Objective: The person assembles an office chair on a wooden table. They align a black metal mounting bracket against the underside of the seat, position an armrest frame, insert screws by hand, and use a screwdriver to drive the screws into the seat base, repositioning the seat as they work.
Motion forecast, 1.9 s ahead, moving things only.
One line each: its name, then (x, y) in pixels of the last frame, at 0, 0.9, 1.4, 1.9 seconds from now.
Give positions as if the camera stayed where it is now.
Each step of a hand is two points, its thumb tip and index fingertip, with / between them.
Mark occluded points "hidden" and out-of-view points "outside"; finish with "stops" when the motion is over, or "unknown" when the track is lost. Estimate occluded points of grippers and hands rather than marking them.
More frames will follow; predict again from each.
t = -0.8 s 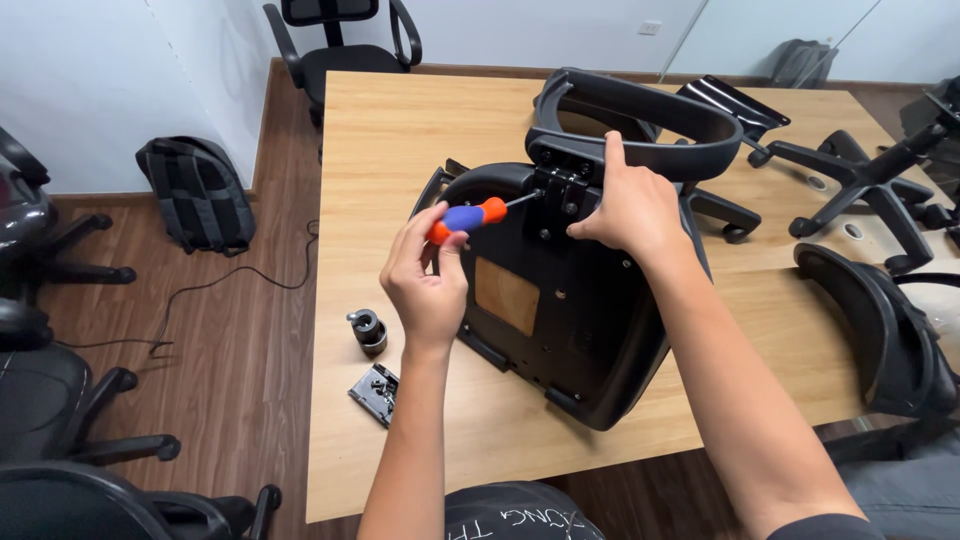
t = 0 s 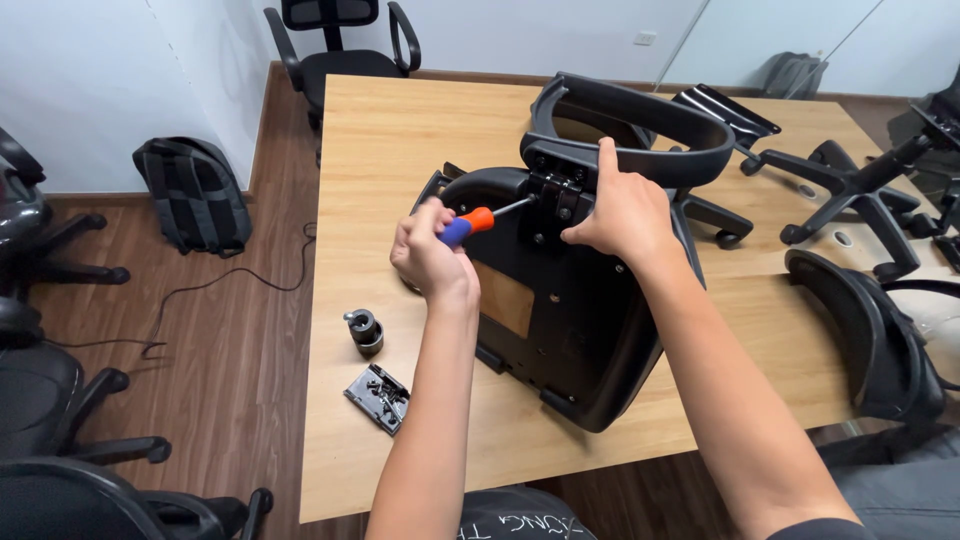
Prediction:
orange and blue screwdriver: (474, 224) (492, 251) (497, 244) (498, 242)
left hand: (424, 200)/(426, 230) (458, 242)/(446, 279) (465, 238)/(455, 272) (467, 234)/(457, 269)

